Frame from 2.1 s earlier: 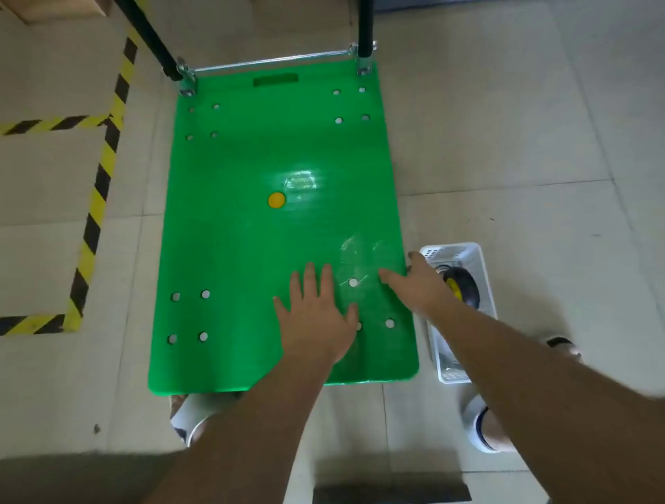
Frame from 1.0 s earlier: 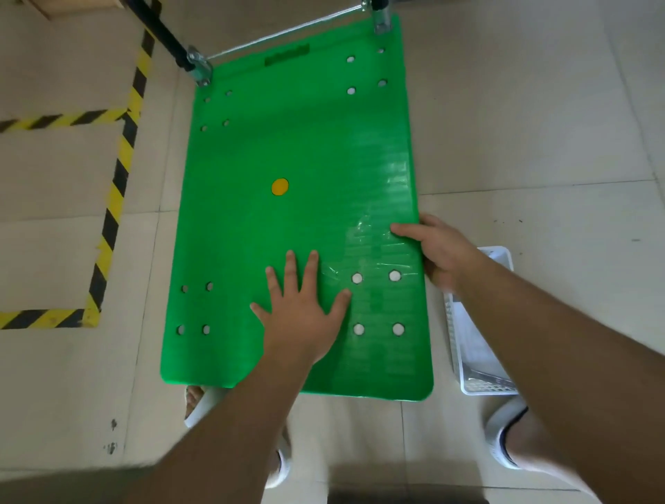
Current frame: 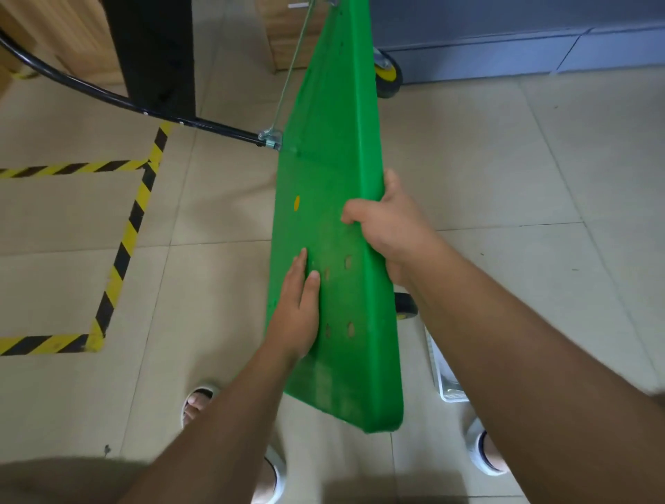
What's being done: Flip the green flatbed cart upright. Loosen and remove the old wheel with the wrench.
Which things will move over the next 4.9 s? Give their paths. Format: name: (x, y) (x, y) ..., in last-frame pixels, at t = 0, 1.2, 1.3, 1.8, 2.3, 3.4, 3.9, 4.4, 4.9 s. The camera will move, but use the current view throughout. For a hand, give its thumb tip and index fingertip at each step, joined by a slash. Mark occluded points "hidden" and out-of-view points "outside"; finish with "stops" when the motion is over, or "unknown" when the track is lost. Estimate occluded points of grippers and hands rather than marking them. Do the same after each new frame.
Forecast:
green flatbed cart: (335, 218) (363, 252) (363, 252) (365, 260) (365, 266) (363, 279) (364, 254) (361, 246) (360, 248)
steel open-end wrench: (454, 388) (454, 388) (454, 388) (454, 388) (454, 388) hidden (453, 301) (454, 208) (423, 216)
left hand: (312, 273)/(303, 251) (359, 313)/(373, 323) (359, 297)/(376, 299) (377, 245)/(366, 203) (383, 239)/(375, 194) (388, 235)/(388, 197) (386, 238)/(384, 203) (384, 230)/(371, 190) (381, 221)/(354, 180)
right hand: (343, 218)/(351, 184) (339, 241)/(356, 214) (334, 224)/(353, 214) (448, 256)/(436, 287) (466, 352)/(463, 354) (477, 367)/(475, 363) (478, 308)/(472, 307) (469, 210)/(466, 201) (424, 203)/(414, 210)

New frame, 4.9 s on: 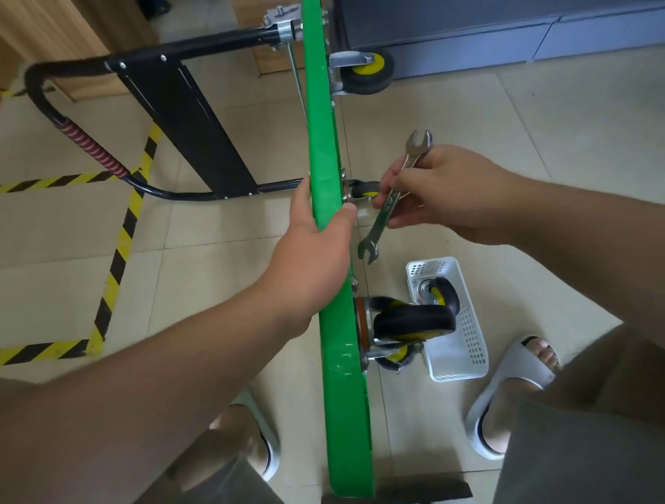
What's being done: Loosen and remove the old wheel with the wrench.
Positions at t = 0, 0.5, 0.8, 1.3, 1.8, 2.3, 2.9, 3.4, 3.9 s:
steel open-end wrench: (393, 197) (380, 214) (370, 220) (363, 232) (357, 228) (358, 228) (361, 237) (354, 228) (360, 237)
left hand: (348, 201)/(323, 165) (347, 199)/(325, 163) (346, 199)/(324, 162) (346, 197)/(322, 162) (332, 198)/(334, 178) stops
right hand: (390, 183)/(381, 190) (369, 196)/(370, 213) (357, 206)/(361, 224) (354, 234)/(357, 239) (346, 232)/(342, 230) (350, 237)/(345, 236) (354, 239)/(355, 243) (347, 234)/(347, 239) (356, 263)/(354, 260)

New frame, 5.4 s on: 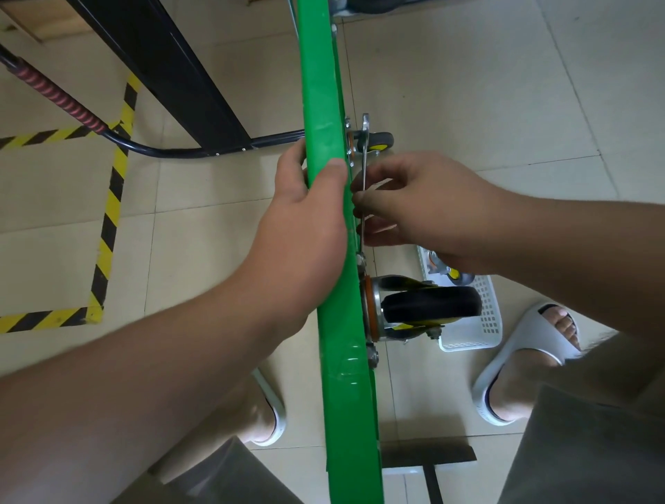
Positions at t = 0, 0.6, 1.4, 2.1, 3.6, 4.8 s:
steel open-end wrench: (364, 189) (377, 207) (371, 194) (371, 198) (364, 186) (389, 187)
left hand: (330, 155)/(328, 127) (333, 157)/(330, 127) (332, 156)/(332, 128) (330, 155)/(330, 127) (334, 184)/(346, 155) (338, 172)/(349, 135)
right hand: (355, 197)/(350, 197) (372, 235)/(361, 220) (366, 195)/(368, 204) (366, 235)/(363, 219) (356, 202)/(358, 200) (384, 180)/(385, 188)

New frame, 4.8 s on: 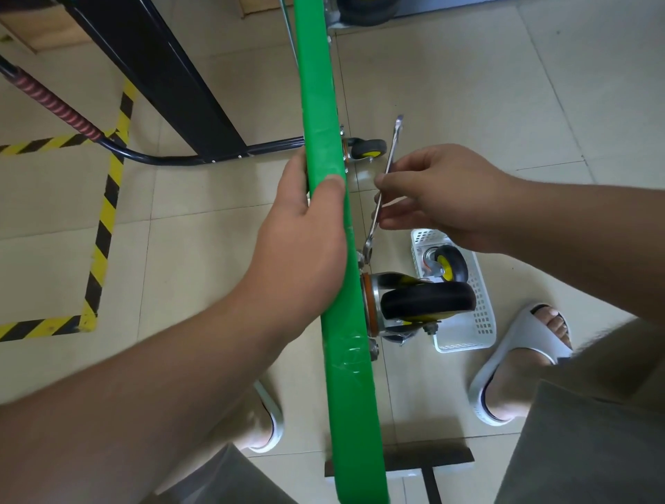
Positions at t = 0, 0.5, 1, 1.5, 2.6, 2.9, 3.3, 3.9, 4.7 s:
steel open-end wrench: (383, 189) (359, 195) (375, 214) (385, 192) (367, 198) (370, 206) (386, 190) (359, 193) (375, 179)
right hand: (378, 181)/(379, 190) (352, 201)/(353, 204) (372, 247)/(368, 229) (382, 183)/(381, 195) (362, 229)/(365, 219) (369, 236)/(368, 224) (381, 184)/(381, 193) (351, 200)/(351, 205) (370, 188)/(372, 184)

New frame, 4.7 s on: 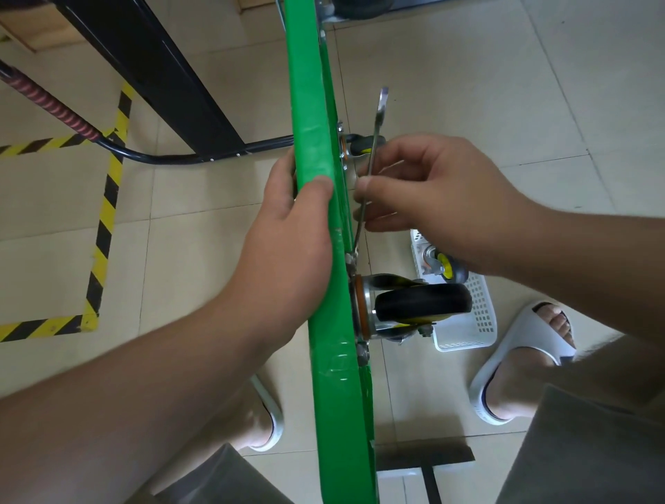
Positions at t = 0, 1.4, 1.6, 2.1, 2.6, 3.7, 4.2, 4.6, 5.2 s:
steel open-end wrench: (368, 179) (360, 215) (367, 178) (365, 198) (353, 190) (363, 194) (351, 190) (362, 214) (374, 190)
right hand: (363, 188)/(365, 183) (358, 242)/(354, 227) (362, 185)/(365, 185) (359, 194)/(363, 205) (347, 210)/(350, 205) (358, 189)/(365, 200) (346, 206)/(351, 199) (359, 247)/(359, 226) (369, 180)/(375, 187)

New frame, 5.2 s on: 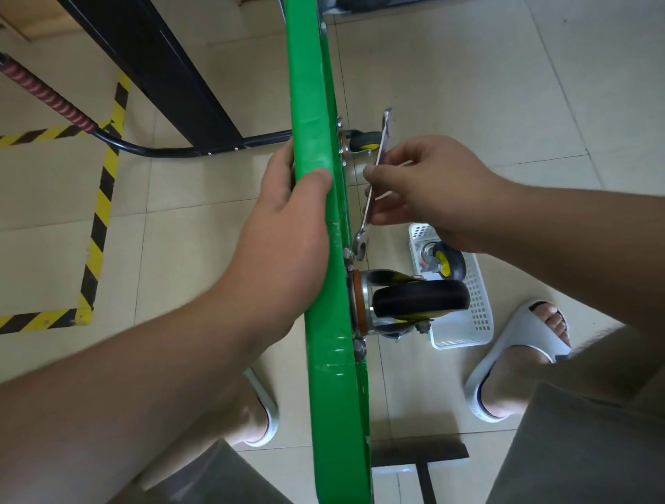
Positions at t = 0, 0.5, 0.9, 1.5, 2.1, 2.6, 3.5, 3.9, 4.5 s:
steel open-end wrench: (373, 184) (353, 190) (359, 192) (371, 170) (358, 195) (359, 191) (370, 189) (355, 193) (362, 202)
right hand: (369, 174)/(375, 182) (345, 194)/(350, 195) (354, 225)/(359, 209) (366, 166)/(368, 167) (351, 195)/(355, 204) (352, 227)/(356, 211) (366, 178)/(367, 189) (345, 192)/(348, 200) (355, 242)/(353, 221)

